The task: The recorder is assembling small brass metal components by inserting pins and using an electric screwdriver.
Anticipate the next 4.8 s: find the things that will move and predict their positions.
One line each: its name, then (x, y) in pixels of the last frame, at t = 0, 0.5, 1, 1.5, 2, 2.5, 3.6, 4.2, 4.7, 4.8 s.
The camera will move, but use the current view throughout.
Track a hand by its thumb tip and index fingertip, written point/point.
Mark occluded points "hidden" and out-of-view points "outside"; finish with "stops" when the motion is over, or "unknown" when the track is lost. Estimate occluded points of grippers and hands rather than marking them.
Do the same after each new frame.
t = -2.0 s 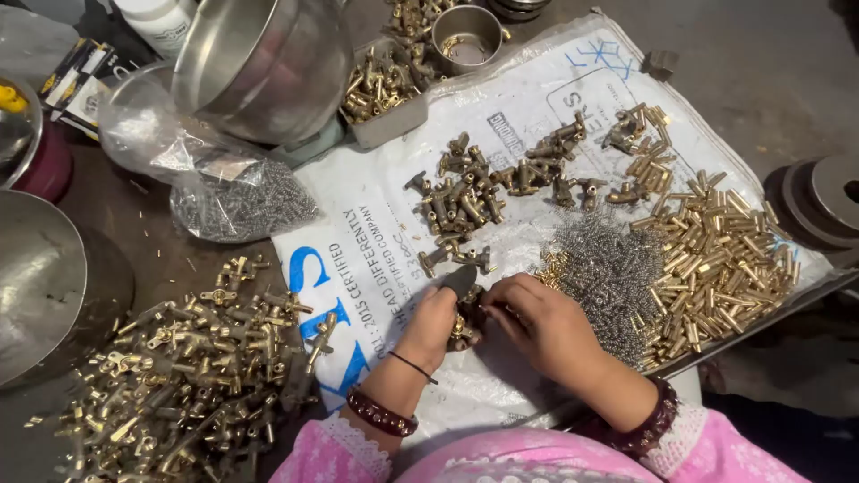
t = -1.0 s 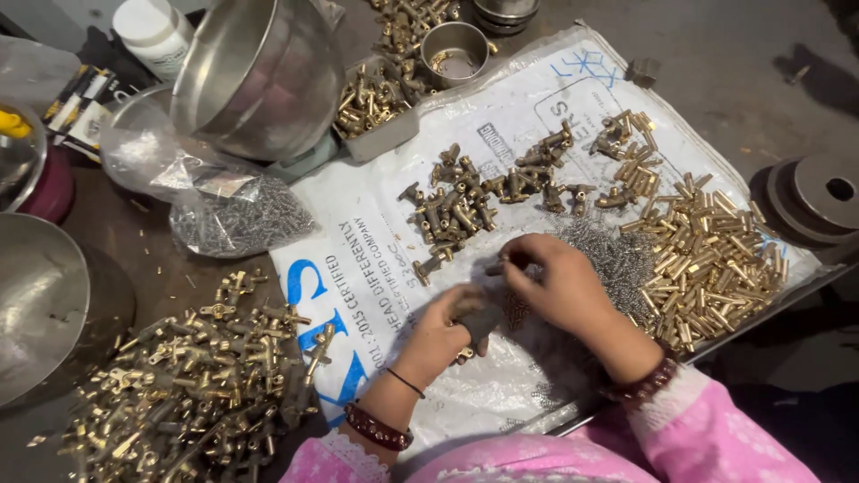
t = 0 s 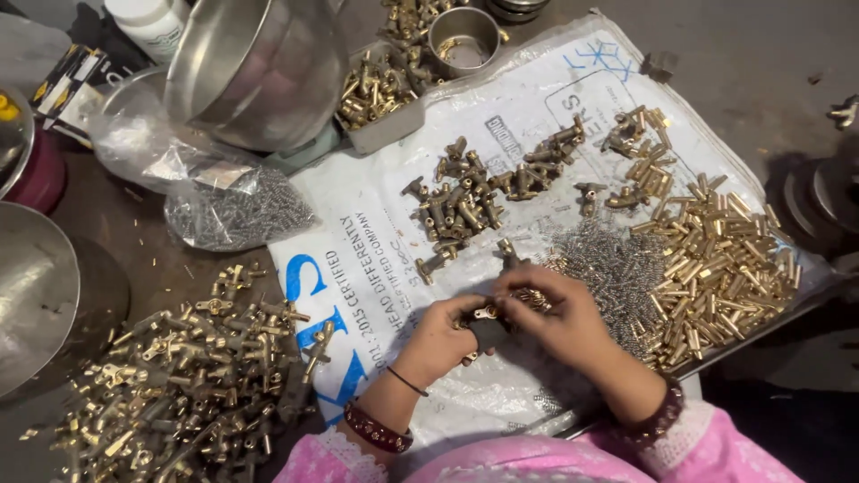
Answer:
left hand: (489, 332)/(497, 306) (498, 324)/(506, 318) (498, 330)/(514, 319) (485, 336)/(499, 318) (483, 317)/(499, 318) (476, 301)/(491, 314) (468, 293)/(486, 306) (475, 287)/(495, 306) (479, 290)/(498, 308) (483, 291)/(500, 307)
right hand: (505, 301)/(502, 285) (638, 191)/(640, 183) (683, 195)/(684, 182) (511, 306)/(497, 292) (529, 291)/(524, 275) (505, 319)/(508, 305) (521, 305)/(513, 291) (560, 175)/(547, 146) (535, 271)/(527, 257) (530, 282)/(521, 268)

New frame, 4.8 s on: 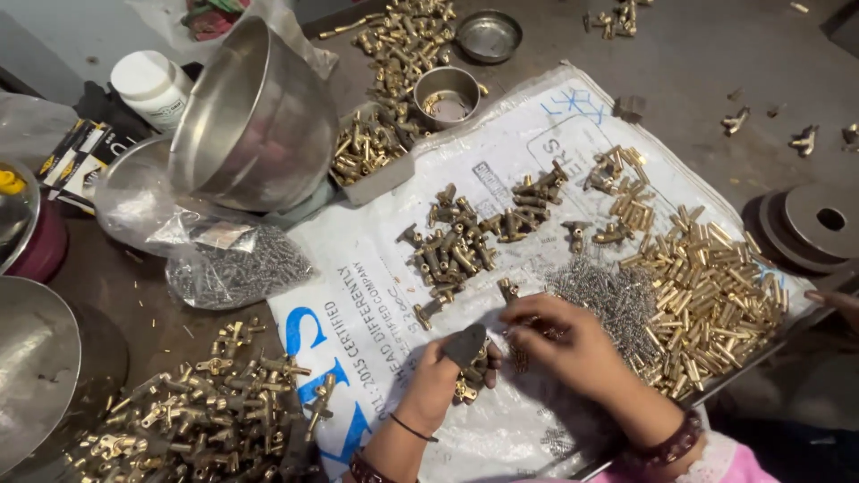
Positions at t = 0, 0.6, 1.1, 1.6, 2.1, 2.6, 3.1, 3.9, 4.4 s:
left hand: (475, 340)/(493, 354) (474, 341)/(488, 363) (458, 326)/(485, 360) (464, 337)/(489, 358) (456, 326)/(484, 349) (461, 328)/(478, 343) (471, 334)/(488, 348) (472, 336)/(490, 351) (464, 335)/(480, 347)
right hand: (520, 328)/(510, 314) (557, 276)/(550, 261) (518, 339)/(506, 323) (507, 345)/(507, 335) (502, 357)/(492, 341) (492, 364)/(490, 348) (496, 366)/(502, 356) (496, 364)/(498, 353) (487, 368)/(490, 353)

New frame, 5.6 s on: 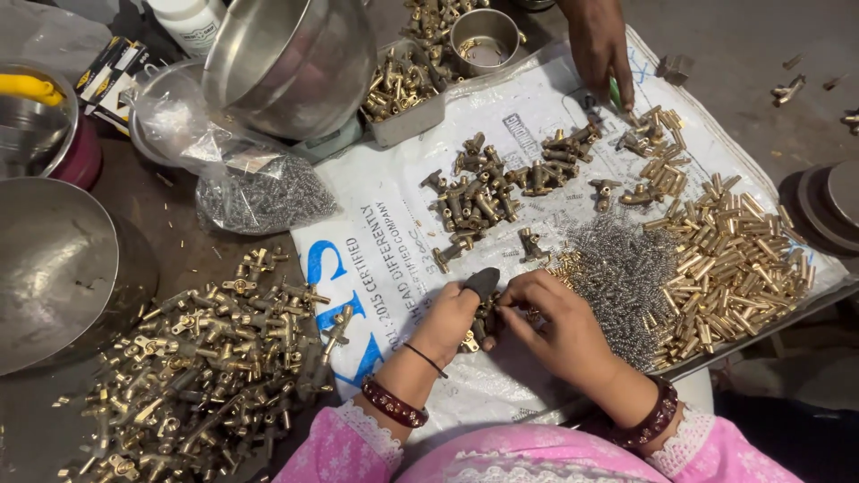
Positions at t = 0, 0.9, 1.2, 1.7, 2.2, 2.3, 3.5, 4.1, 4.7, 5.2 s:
handful of brass T-fittings: (479, 326) (481, 324) (360, 279) (359, 286) stops
handful of brass T-fittings: (640, 138) (640, 138) (640, 138) (650, 129) (559, 237) (472, 313) (490, 313) (431, 291) (485, 326) (501, 328)
left hand: (487, 280)/(503, 300) (479, 296)/(493, 302) (376, 284)/(379, 259) (453, 276)/(453, 261) (468, 304)/(468, 278) (470, 313)/(468, 282) (494, 339)/(500, 303) (459, 302)/(448, 293) (512, 332)/(499, 277) (524, 335)/(523, 311)
right hand: (506, 312)/(512, 300) (514, 323)/(519, 311) (617, 192)/(618, 183) (643, 140)/(646, 123) (569, 251)/(565, 221) (582, 253)/(582, 228) (507, 309)/(504, 300) (481, 393)/(447, 375) (535, 299)/(535, 273) (601, 213)/(599, 196)

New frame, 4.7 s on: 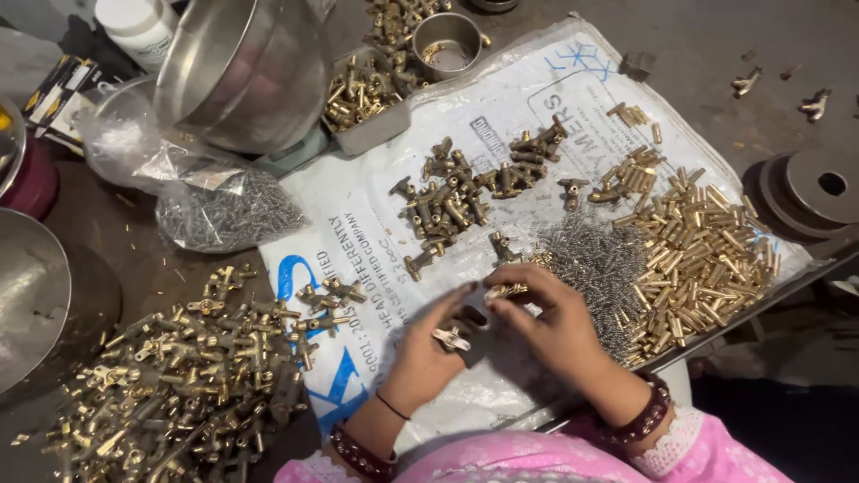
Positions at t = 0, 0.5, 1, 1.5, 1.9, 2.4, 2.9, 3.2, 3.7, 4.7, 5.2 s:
handful of brass T-fittings: (454, 335) (466, 335) (456, 329) (456, 332) (456, 316) (463, 316) (459, 319) (458, 318) (458, 319) (458, 315) (460, 327)
left hand: (478, 340)/(463, 286) (489, 343)/(487, 319) (487, 340)/(481, 322) (486, 344)/(485, 326) (479, 335)/(479, 313) (484, 329)/(482, 318) (483, 331)/(489, 324) (478, 334)/(486, 324) (474, 333)/(485, 330) (469, 332)/(478, 312) (482, 344)/(488, 327)
right hand: (497, 306)/(496, 281) (560, 217)/(558, 201) (535, 211)/(534, 198) (484, 324)/(483, 315) (620, 230)/(626, 215) (657, 235)/(661, 220) (667, 230)/(666, 215) (669, 233)/(691, 220) (652, 225)/(648, 206) (491, 315)/(480, 306) (501, 292)/(490, 277)

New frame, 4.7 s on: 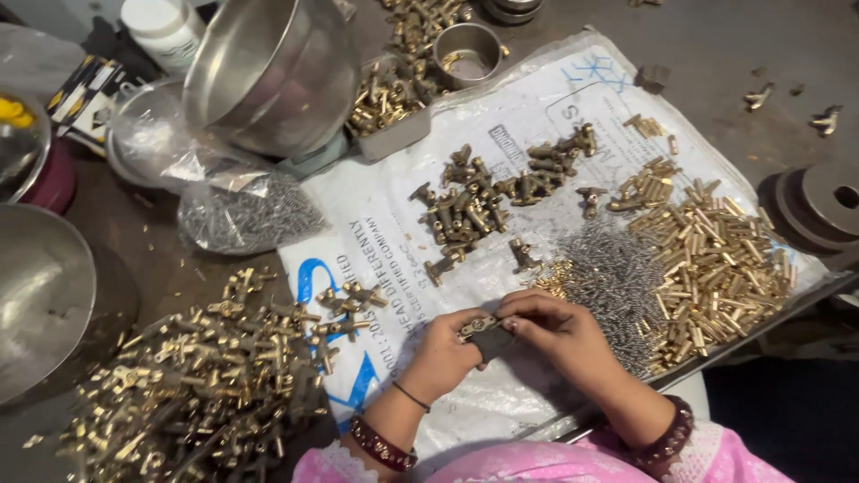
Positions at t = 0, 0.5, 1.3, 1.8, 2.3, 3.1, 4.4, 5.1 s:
handful of brass T-fittings: (479, 326) (484, 338) (475, 344) (466, 333) (470, 339) (471, 337) (473, 348) (484, 342)
left hand: (488, 344)/(497, 323) (503, 357)/(509, 338) (483, 313)/(500, 344) (463, 293)/(484, 329) (465, 305)/(483, 324) (469, 305)/(484, 326) (473, 313)/(489, 328) (479, 306)/(506, 332)
right hand: (513, 327)/(502, 317) (523, 304)/(512, 289) (524, 303)/(517, 289) (506, 322)/(501, 306) (490, 333)/(490, 323) (497, 338)/(498, 326) (495, 338)/(500, 327) (666, 220)/(674, 211)

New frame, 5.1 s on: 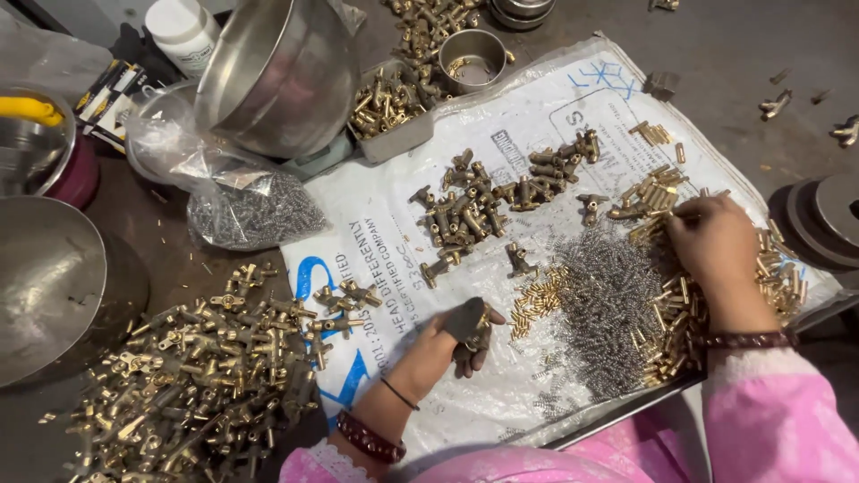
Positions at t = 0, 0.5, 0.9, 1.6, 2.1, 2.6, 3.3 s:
handful of brass T-fittings: (474, 337) (454, 324) (453, 323) (459, 333) (452, 326) (427, 319) (437, 317)
cylindrical brass pin: (675, 215) (467, 319) (449, 287) (444, 285) (441, 284) (404, 283) (407, 283)
left hand: (470, 301)/(497, 329) (433, 290)/(465, 308) (434, 300)/(463, 305) (449, 288)/(476, 321) (461, 317)/(467, 298) (427, 296)/(431, 293) (435, 304)/(434, 287)
right hand: (670, 221)/(679, 213) (483, 328)/(466, 319) (463, 332)/(467, 322) (464, 341)/(466, 335) (493, 321)/(486, 308) (515, 295)/(513, 286) (454, 347)/(455, 334)

